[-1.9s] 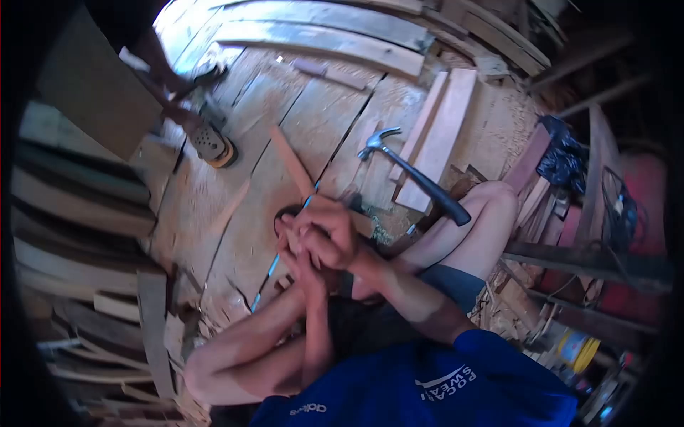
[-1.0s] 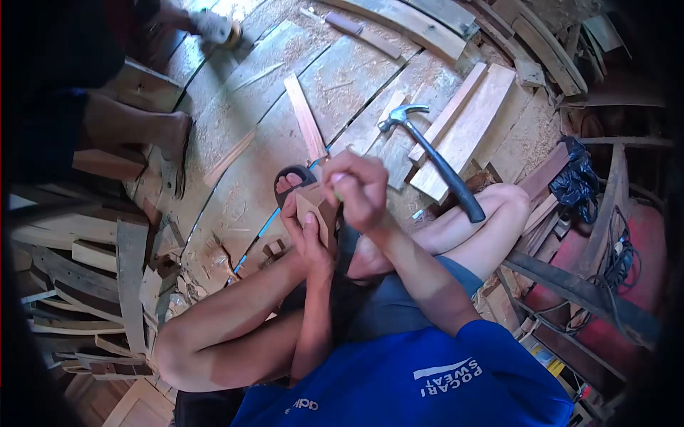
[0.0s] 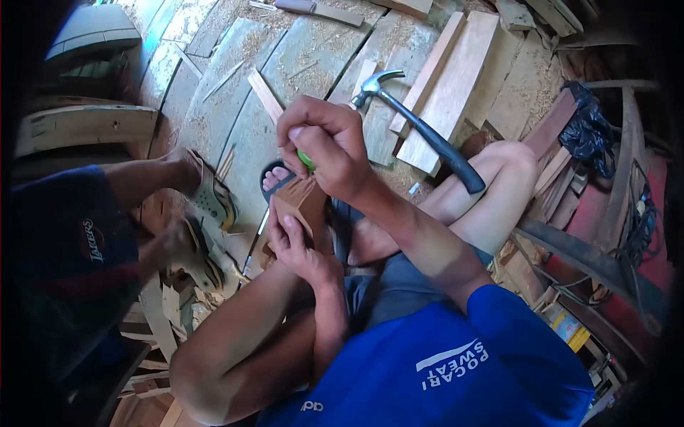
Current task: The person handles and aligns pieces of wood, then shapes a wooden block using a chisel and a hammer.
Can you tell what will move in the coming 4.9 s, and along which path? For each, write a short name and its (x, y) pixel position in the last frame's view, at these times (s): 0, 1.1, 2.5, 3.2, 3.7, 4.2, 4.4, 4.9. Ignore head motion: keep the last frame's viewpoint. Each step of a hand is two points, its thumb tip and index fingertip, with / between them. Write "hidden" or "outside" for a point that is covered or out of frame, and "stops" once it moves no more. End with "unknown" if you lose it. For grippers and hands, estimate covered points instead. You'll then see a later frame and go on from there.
shaped wooden block: (303, 210) (270, 187) (216, 149) (227, 160) (211, 161) (229, 168) (224, 155) (226, 160)
green-handled chisel: (306, 159) (399, 129) (405, 124) (405, 119) (406, 114) stops
left hand: (283, 216)/(273, 199) (276, 200)/(241, 183) (221, 154)/(195, 162) (231, 176)/(209, 164) (224, 170)/(182, 169) (226, 183)/(217, 147) (207, 174)/(211, 142) (197, 166)/(207, 141)
right hand: (294, 132)/(283, 147) (453, 102)/(443, 97) (459, 99)/(452, 99) (443, 108)/(443, 98) (441, 99)/(447, 89) stops

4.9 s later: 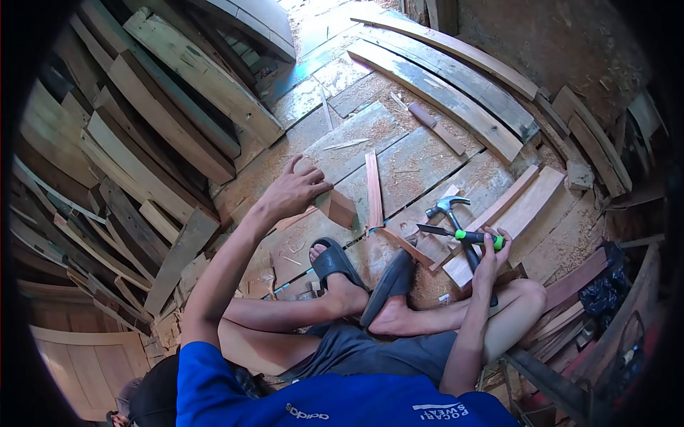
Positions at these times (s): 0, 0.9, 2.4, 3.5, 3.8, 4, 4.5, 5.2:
shaped wooden block: (336, 206) (311, 217) (345, 232) (349, 241) stops
green-handled chisel: (463, 235) (453, 206) stops
thin split-off wood strip: (406, 247) (404, 245) (381, 156) stops
left hand: (315, 197)/(331, 186) (300, 223)/(294, 203) (355, 301)/(366, 291) (358, 302)/(367, 291) (343, 246)/(335, 231) (356, 247)/(347, 229) (356, 247)/(348, 230) (358, 279)/(343, 277)
right hand: (489, 235)/(499, 228) (418, 262)/(420, 247) (345, 236)/(349, 235) (351, 232)/(358, 224) (351, 229)/(361, 228) (357, 225)/(365, 226) (357, 226)/(363, 222) (441, 230)/(451, 210)

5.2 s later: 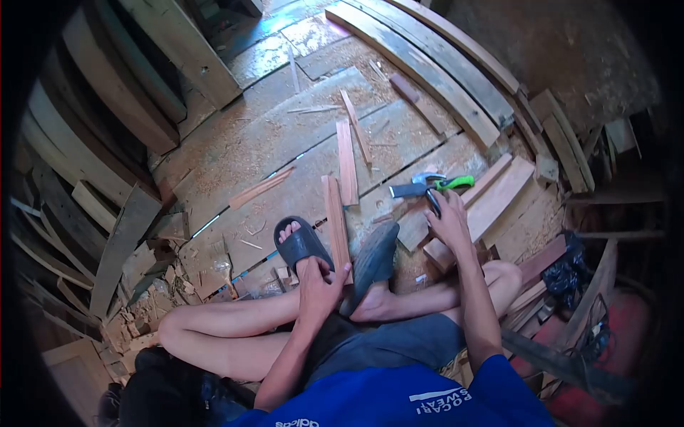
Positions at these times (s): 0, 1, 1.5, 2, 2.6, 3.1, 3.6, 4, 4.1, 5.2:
shaped wooden block: (337, 226) (334, 230) (333, 218) (341, 221) (342, 201) (345, 196) (333, 198) (314, 185) (310, 184) (335, 189)
left hand: (347, 268)/(326, 266) (321, 209)/(316, 224) (304, 193)/(312, 206) (325, 227)/(313, 194) (331, 193)/(327, 181) (330, 210)/(324, 198) (332, 221)/(316, 213) (305, 203)/(296, 201) (297, 200)/(291, 199) (290, 213)/(271, 185)
right hand: (430, 212)/(440, 191) (352, 286)/(362, 250) (341, 244)/(350, 225) (352, 236)/(354, 218) (368, 191)/(367, 190) (368, 185)/(364, 171) (340, 194)/(333, 172) (360, 195)/(359, 178) (357, 198)/(357, 181) (383, 182)/(373, 174)

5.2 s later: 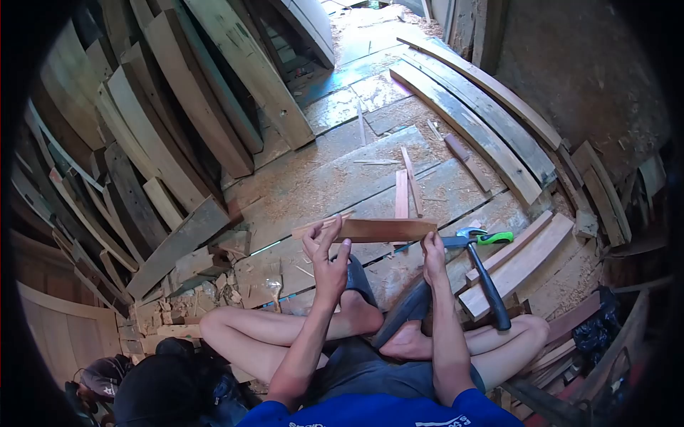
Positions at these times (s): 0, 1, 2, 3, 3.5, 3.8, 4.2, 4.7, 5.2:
shaped wooden block: (385, 231) (397, 241) (398, 253) (417, 247) (428, 264) (431, 266) (433, 268) (431, 268) (403, 256)
left hand: (345, 242)/(334, 218) (388, 237)/(386, 211) (374, 252)/(374, 240) (364, 272)/(350, 237) (372, 293)/(348, 246) (376, 298)/(352, 247) (381, 302)/(360, 250) (383, 303)/(363, 251) (357, 246)/(356, 228)
right hand: (427, 231)/(421, 224) (427, 227)/(412, 227) (400, 256)/(419, 237) (478, 244)/(471, 233) (459, 243)/(448, 240) (459, 247)/(447, 237) (460, 246)/(446, 238) (455, 241)/(443, 238) (431, 259)/(448, 256)

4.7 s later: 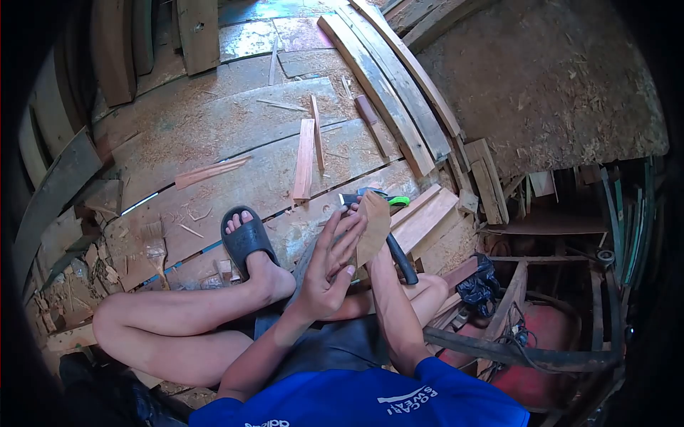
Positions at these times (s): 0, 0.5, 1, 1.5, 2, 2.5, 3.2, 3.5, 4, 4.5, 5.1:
shaped wooden block: (372, 227) (346, 213) (332, 223) (327, 232) (334, 232) (339, 224) (336, 217) (339, 220) (335, 225) (335, 213) (333, 203)
left hand: (353, 269)/(336, 210) (273, 199)/(270, 178) (310, 221)/(314, 201) (313, 223)/(307, 202) (318, 221)/(314, 203) (341, 215)/(341, 198) (329, 203)/(329, 191) (335, 211)/(335, 197) (331, 217)/(331, 202) (327, 195)/(325, 184) (324, 177)/(323, 168)
right hand: (375, 201)/(361, 196) (379, 218)/(389, 216) (317, 224)/(337, 213) (369, 232)/(361, 222) (377, 240)/(378, 231) (361, 243)/(364, 234) (357, 241)/(359, 232) stops

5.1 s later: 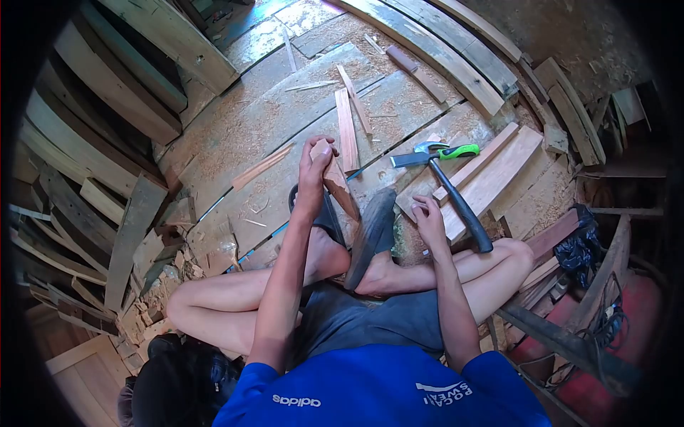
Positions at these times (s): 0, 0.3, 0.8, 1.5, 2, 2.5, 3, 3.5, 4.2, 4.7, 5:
shaped wooden block: (332, 176) (338, 186) (343, 203) (334, 211) (334, 211) (316, 210) (318, 211) stops
green-handled chisel: (436, 155) (436, 155) (438, 156) (434, 155) (460, 156) (345, 180) (341, 179) (345, 179) (351, 179) (349, 179) (345, 180)
left hand: (327, 149)/(331, 139) (336, 170)/(340, 159) (328, 182)/(342, 160) (183, 265)/(194, 229) (315, 181)/(320, 168) (322, 189)/(329, 177) stops
right hand: (414, 206)/(415, 197) (415, 203)/(416, 195) (429, 166)/(436, 140) (465, 170)/(460, 153) (523, 137)/(500, 111) (425, 152)/(394, 138) (415, 158)/(389, 139) unknown

